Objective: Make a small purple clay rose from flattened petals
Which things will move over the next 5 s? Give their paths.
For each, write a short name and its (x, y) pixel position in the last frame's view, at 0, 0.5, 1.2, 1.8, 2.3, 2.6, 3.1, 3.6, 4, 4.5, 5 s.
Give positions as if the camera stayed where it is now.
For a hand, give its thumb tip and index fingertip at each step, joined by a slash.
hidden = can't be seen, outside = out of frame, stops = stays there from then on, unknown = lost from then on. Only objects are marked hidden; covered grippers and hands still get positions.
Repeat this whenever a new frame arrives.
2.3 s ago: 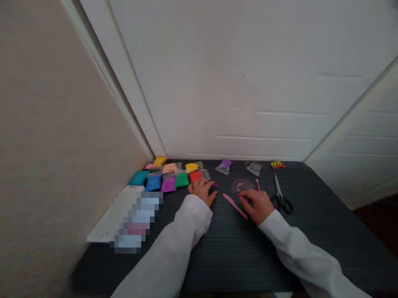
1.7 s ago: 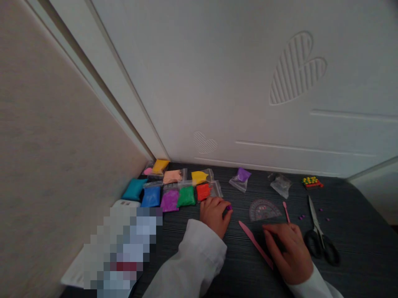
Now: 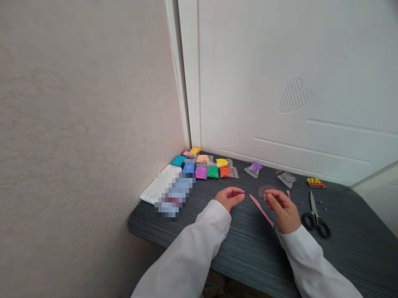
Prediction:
purple clay rose bud: (243, 194) (244, 197) (247, 198) (246, 198) (246, 199) (246, 199) (249, 200) (244, 196) (240, 195) (245, 199) (254, 206)
left hand: (246, 198)/(243, 194) (248, 199)/(245, 196) (250, 202)/(248, 198) (250, 202)/(248, 199) (249, 201)/(247, 198) (249, 201)/(247, 198) (251, 203)/(249, 199) (245, 197)/(242, 194) (240, 193)/(240, 196) (248, 201)/(246, 197) (249, 213)/(258, 195)
right hand: (268, 197)/(265, 194) (270, 198)/(267, 195) (268, 201)/(265, 197) (266, 203)/(264, 198) (265, 204)/(262, 200) (265, 205)/(262, 200) (267, 204)/(263, 200) (268, 204)/(263, 200) (265, 211)/(261, 204) (264, 213)/(261, 205) (257, 211)/(255, 206)

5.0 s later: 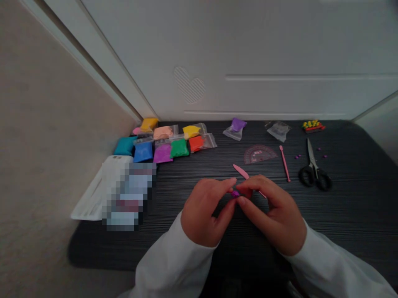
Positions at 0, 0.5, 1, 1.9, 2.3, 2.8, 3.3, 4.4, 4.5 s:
purple clay rose bud: (235, 194) (235, 195) (236, 196) (231, 146) (236, 147) stops
pink plastic clay knife: (242, 172) (242, 172) (242, 172) (242, 172) (242, 172) (250, 180) (252, 171) stops
purple clay petal piece: (297, 156) (297, 156) (297, 156) (297, 156) (296, 155) (296, 153) (289, 153) hidden hidden
left hand: (230, 204)/(238, 181) (229, 205)/(234, 182) (229, 205)/(235, 184) (231, 149)/(234, 137) (235, 149)/(236, 137) (236, 170)/(240, 160) (241, 172)/(241, 169) (199, 162)/(202, 157) (194, 166)/(198, 161)
right hand: (241, 202)/(238, 192) (245, 196)/(238, 191) (242, 195)/(236, 196) (250, 181)/(244, 179) (301, 158)/(298, 151) (299, 153)/(294, 152) (294, 157)/(287, 154) (224, 200)/(218, 197) (225, 200)/(217, 193)

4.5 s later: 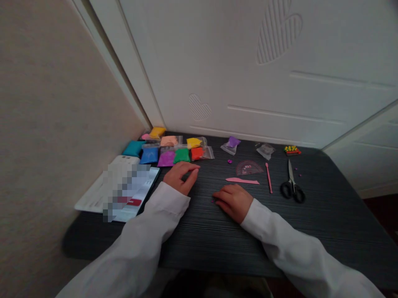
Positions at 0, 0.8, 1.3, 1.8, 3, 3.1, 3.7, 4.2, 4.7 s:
clear pink protractor: (249, 168) (249, 168) (249, 168) (249, 168) (249, 168) (249, 168) (249, 168) (245, 168) (248, 188)
tiny purple clay ball: (300, 175) hidden hidden hidden (227, 203) stops
left hand: (197, 171)/(200, 167) (210, 206)/(210, 205) (210, 203)/(210, 201) (209, 200)/(210, 199) (213, 195)/(215, 192) (212, 195)/(216, 191) (210, 193)/(216, 188) (210, 196)/(213, 188) (223, 205)/(224, 197)
right hand: (218, 203)/(212, 197) (307, 173)/(306, 168) (300, 172)/(298, 166) (297, 169)/(295, 168) (232, 206)/(223, 198) (233, 206)/(224, 198) (248, 176)/(245, 168) (249, 172)/(248, 160) (250, 181)/(249, 173)

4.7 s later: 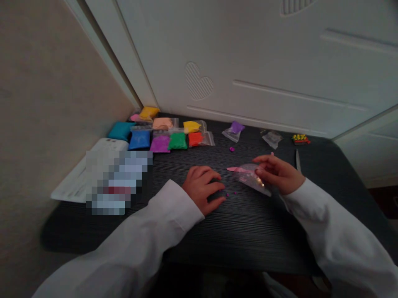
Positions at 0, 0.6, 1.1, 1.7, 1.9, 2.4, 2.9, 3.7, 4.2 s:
clear pink protractor: (253, 179) (248, 188) (239, 191) (237, 190) (239, 190) (238, 191) (238, 191) (242, 188) (243, 188)
left hand: (224, 197)/(225, 188) (226, 177)/(225, 174) (232, 188)/(234, 180) (233, 201)/(238, 197) (233, 201)/(240, 197) (231, 199)/(238, 197) (231, 199)/(236, 194) (232, 198)/(236, 193) (228, 196)/(234, 192)
right hand: (257, 171)/(254, 162) (253, 180)/(247, 176) (244, 181)/(236, 179) (242, 185)/(238, 177) (244, 191)/(242, 181) (242, 192)/(241, 180) (246, 193)/(240, 186) (243, 204)/(238, 196) (246, 204)/(238, 193)

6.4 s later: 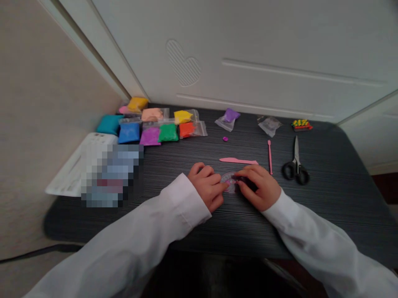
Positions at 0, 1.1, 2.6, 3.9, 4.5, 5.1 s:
clear pink protractor: (233, 183) (234, 171) (222, 179) (229, 189) (223, 155) (232, 151)
purple clay petal piece: (228, 185) (233, 168) (220, 174) (224, 186) (212, 155) (224, 157)
left hand: (222, 192)/(229, 188) (216, 175)/(219, 165) (211, 178)/(217, 175) (217, 180)/(220, 184) (204, 150)/(207, 146) (215, 160)/(214, 156)
right hand: (242, 185)/(236, 177) (249, 171)/(240, 174) (234, 182)/(227, 179) (237, 174)/(234, 172) (232, 164)/(231, 153) (229, 168)/(227, 155)

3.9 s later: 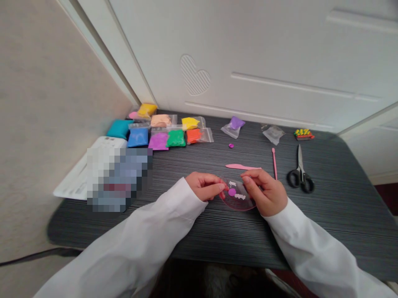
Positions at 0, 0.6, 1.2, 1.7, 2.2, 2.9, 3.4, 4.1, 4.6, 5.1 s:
clear pink protractor: (238, 195) (233, 161) (243, 157) (240, 159) (240, 158) (236, 161) (235, 164) stops
purple clay petal piece: (232, 192) (222, 160) (234, 162) (234, 163) (234, 165) (233, 165) (234, 166) (234, 167) stops
left hand: (226, 186)/(229, 190) (216, 156)/(217, 152) (226, 166)/(225, 162) (227, 170)/(228, 166) (228, 171)/(230, 165) (228, 172)/(230, 166) (230, 174)/(232, 167) stops
right hand: (245, 180)/(242, 177) (242, 169)/(242, 159) (240, 173)/(239, 161) (239, 175)/(235, 162) (240, 175)/(236, 162) (240, 172)/(236, 164) (240, 171)/(238, 165) (242, 172)/(239, 165) (240, 172)/(237, 167) (240, 173)/(238, 169)

